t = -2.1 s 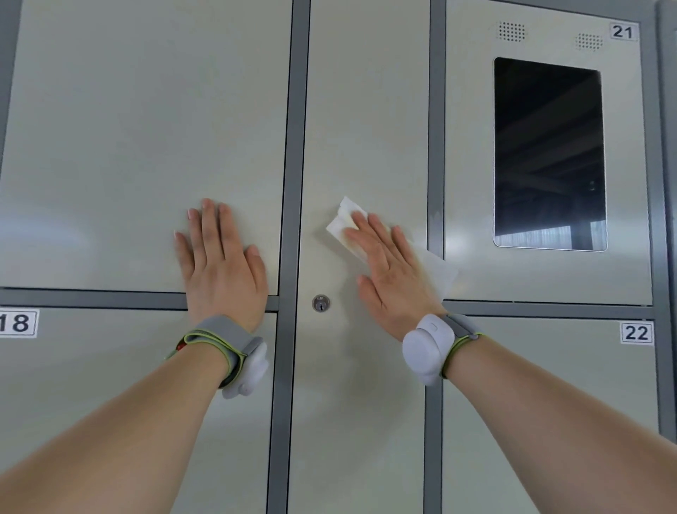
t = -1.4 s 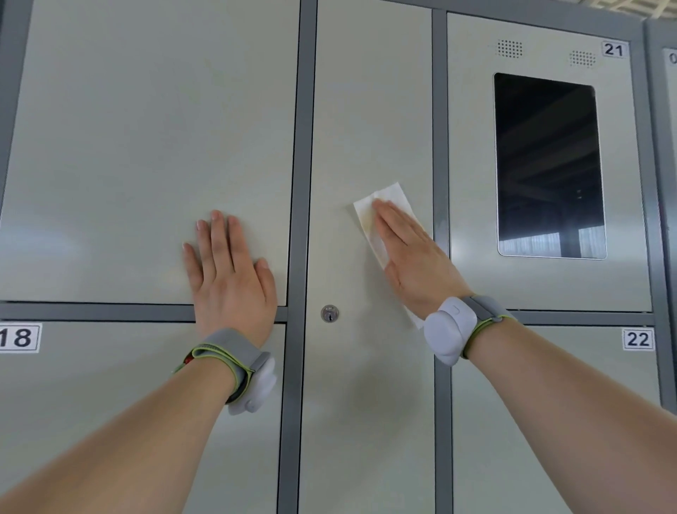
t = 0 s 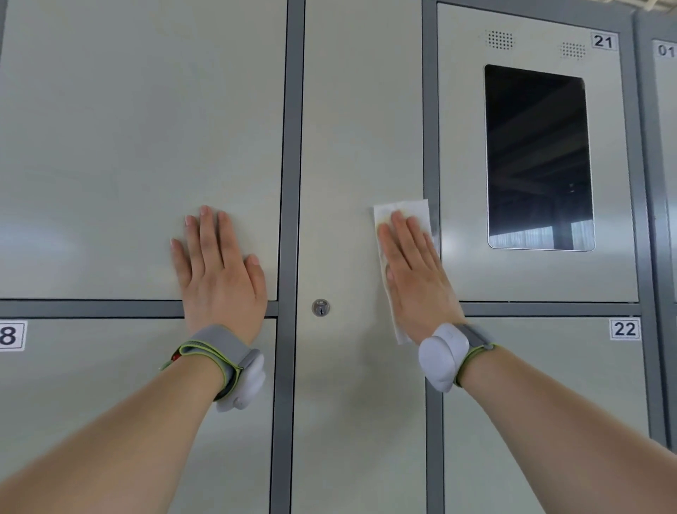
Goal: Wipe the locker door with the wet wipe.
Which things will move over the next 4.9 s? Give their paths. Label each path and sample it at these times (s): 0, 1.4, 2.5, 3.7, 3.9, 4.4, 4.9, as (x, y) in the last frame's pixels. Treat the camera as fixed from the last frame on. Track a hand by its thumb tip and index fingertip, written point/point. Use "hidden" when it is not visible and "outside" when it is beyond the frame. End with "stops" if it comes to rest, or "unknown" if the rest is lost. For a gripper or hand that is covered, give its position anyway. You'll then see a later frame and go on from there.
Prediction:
white wet wipe: (408, 267) (378, 302) (357, 306) (339, 319) (339, 306) (335, 317) (338, 337)
left hand: (245, 254)/(214, 213) (245, 275)/(217, 229) (244, 283)/(219, 235) (240, 304)/(221, 254) (240, 308)/(222, 257) (236, 315)/(220, 261) (237, 318)/(220, 265)
right hand: (399, 265)/(389, 222) (369, 300)/(354, 257) (347, 311)/(330, 269) (322, 331)/(305, 286) (309, 321)/(298, 276) (298, 340)/(298, 285) (307, 362)/(303, 308)

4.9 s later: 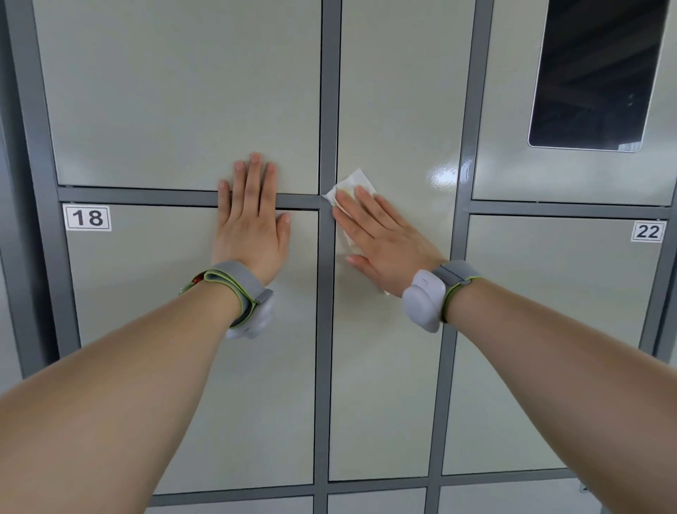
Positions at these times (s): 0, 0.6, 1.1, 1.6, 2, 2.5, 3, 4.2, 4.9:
white wet wipe: (372, 230) (391, 230) (409, 232) (426, 236) (436, 240) (443, 238) (439, 264) (405, 273) (396, 284)
left hand: (283, 211)/(265, 162) (290, 215)/(263, 165) (292, 217)/(262, 171) (292, 216)/(262, 172) (290, 216)/(260, 172) (293, 216)/(262, 173) (293, 217)/(261, 173) (292, 223)/(265, 180) (289, 229)/(268, 185)
right hand: (346, 250)/(340, 205) (360, 242)/(372, 195) (373, 237)/(398, 194) (385, 235)/(418, 197) (395, 237)/(429, 199) (399, 235)/(431, 196) (397, 265)/(422, 224) (364, 281)/(381, 238) (358, 287)/(377, 248)

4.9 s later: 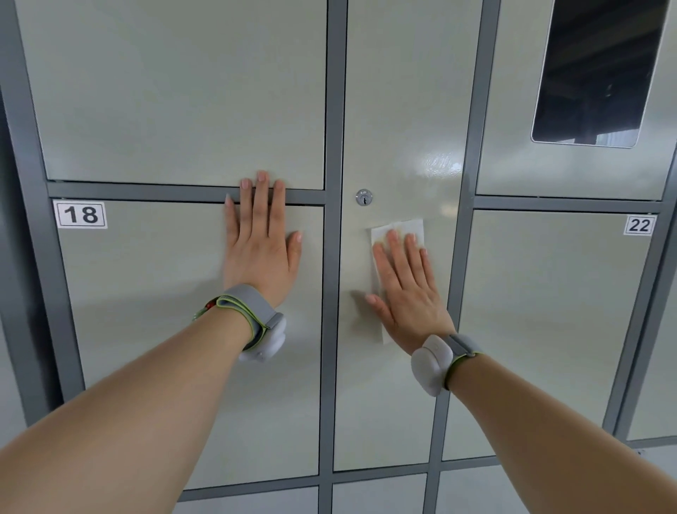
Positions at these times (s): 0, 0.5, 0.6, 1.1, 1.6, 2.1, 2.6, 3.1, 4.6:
white wet wipe: (401, 279) (396, 277) (398, 275) (390, 270) (381, 252) (378, 254) (373, 273) (374, 305) (397, 305)
left hand: (294, 225)/(272, 179) (286, 235)/(272, 186) (283, 238)/(272, 191) (281, 239)/(271, 194) (282, 239)/(271, 194) (281, 240)/(271, 195) (280, 240)/(270, 195) (279, 240)/(270, 196) (283, 252)/(267, 208)
right hand: (365, 283)/(381, 243) (353, 281)/(378, 240) (360, 277)/(382, 236) (344, 276)/(373, 231) (332, 252)/(366, 206) (334, 252)/(363, 209) (335, 280)/(352, 233) (341, 317)/(348, 273) (355, 311)/(381, 265)

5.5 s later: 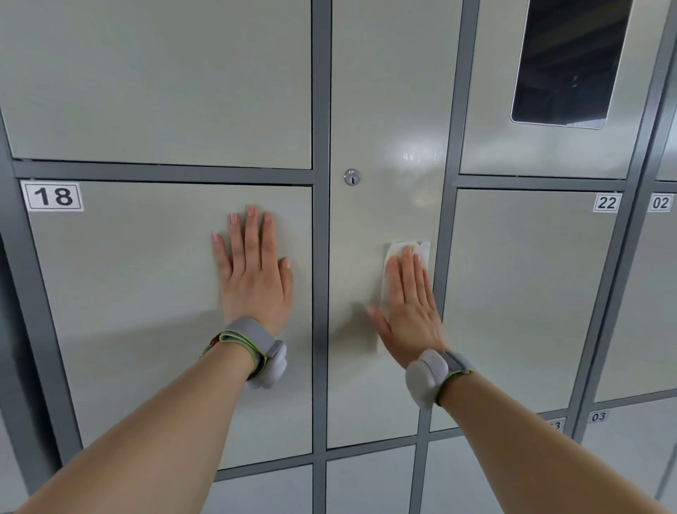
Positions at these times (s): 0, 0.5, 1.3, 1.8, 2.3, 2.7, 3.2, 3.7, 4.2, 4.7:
white wet wipe: (403, 295) (403, 306) (416, 275) (414, 280) (405, 318) (397, 331) (386, 328) (359, 313) (350, 347) (345, 353)
left hand: (279, 254)/(259, 210) (280, 257)/(261, 214) (279, 259)/(261, 215) (280, 261)/(263, 216) (278, 272)/(265, 227) (271, 289)/(266, 244) (269, 296)/(266, 251) (265, 303)/(266, 259) (266, 310)/(268, 267) (263, 313)/(268, 270)
right hand: (366, 298)/(395, 256) (367, 309)/(397, 267) (377, 269)/(419, 231) (373, 273)/(420, 233) (362, 312)/(415, 269) (357, 321)/(409, 283) (347, 315)/(399, 281) (327, 307)/(365, 264) (314, 338)/(364, 298) (313, 352)/(354, 308)

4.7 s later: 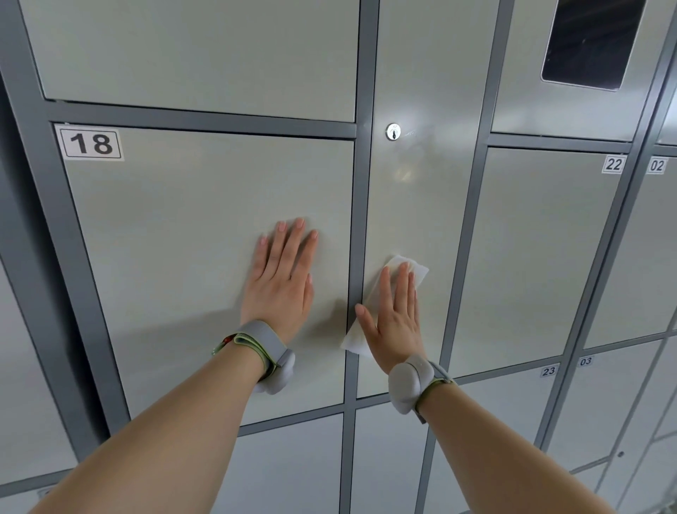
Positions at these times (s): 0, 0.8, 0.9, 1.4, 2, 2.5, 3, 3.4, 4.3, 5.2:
white wet wipe: (385, 305) (371, 288) (372, 299) (372, 300) (375, 313) (378, 319) (388, 317) (394, 339) (410, 335) (423, 318)
left hand: (303, 269)/(307, 227) (294, 283)/(295, 241) (294, 285)/(296, 242) (294, 285)/(297, 244) (294, 288)/(296, 246) (295, 290)/(296, 248) (296, 295)/(297, 252) (297, 295)/(296, 255) stops
right hand: (358, 303)/(388, 264) (337, 287)/(364, 246) (338, 301)/(364, 259) (339, 301)/(362, 259) (342, 313)/(366, 274) (349, 320)/(370, 281) (363, 318)/(383, 279) (370, 341)/(387, 300) (385, 334)/(410, 298) (401, 310)/(431, 281)

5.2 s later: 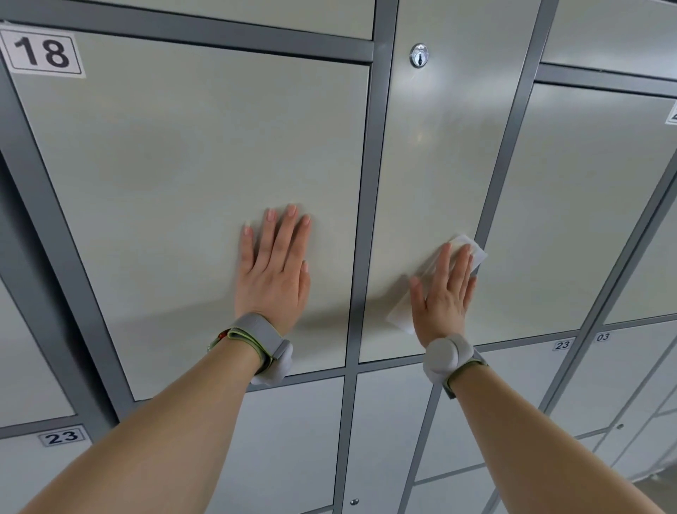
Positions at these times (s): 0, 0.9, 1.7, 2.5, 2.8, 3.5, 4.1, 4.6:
white wet wipe: (436, 284) (426, 331) (423, 305) (405, 334) (397, 309) (377, 314) (371, 333) (375, 332)
left hand: (297, 255)/(297, 211) (298, 257)/(299, 212) (296, 259)/(298, 215) (296, 260)/(299, 216) (296, 260)/(298, 216) (284, 272)/(292, 228) (287, 277)/(291, 232) (288, 277)/(293, 234)
right hand: (413, 275)/(448, 245) (405, 326)/(440, 295) (395, 298)/(430, 266) (377, 336)/(407, 299) (368, 306)/(398, 269) (346, 317)/(371, 276) (343, 339)/(363, 298) (343, 335)/(367, 296)

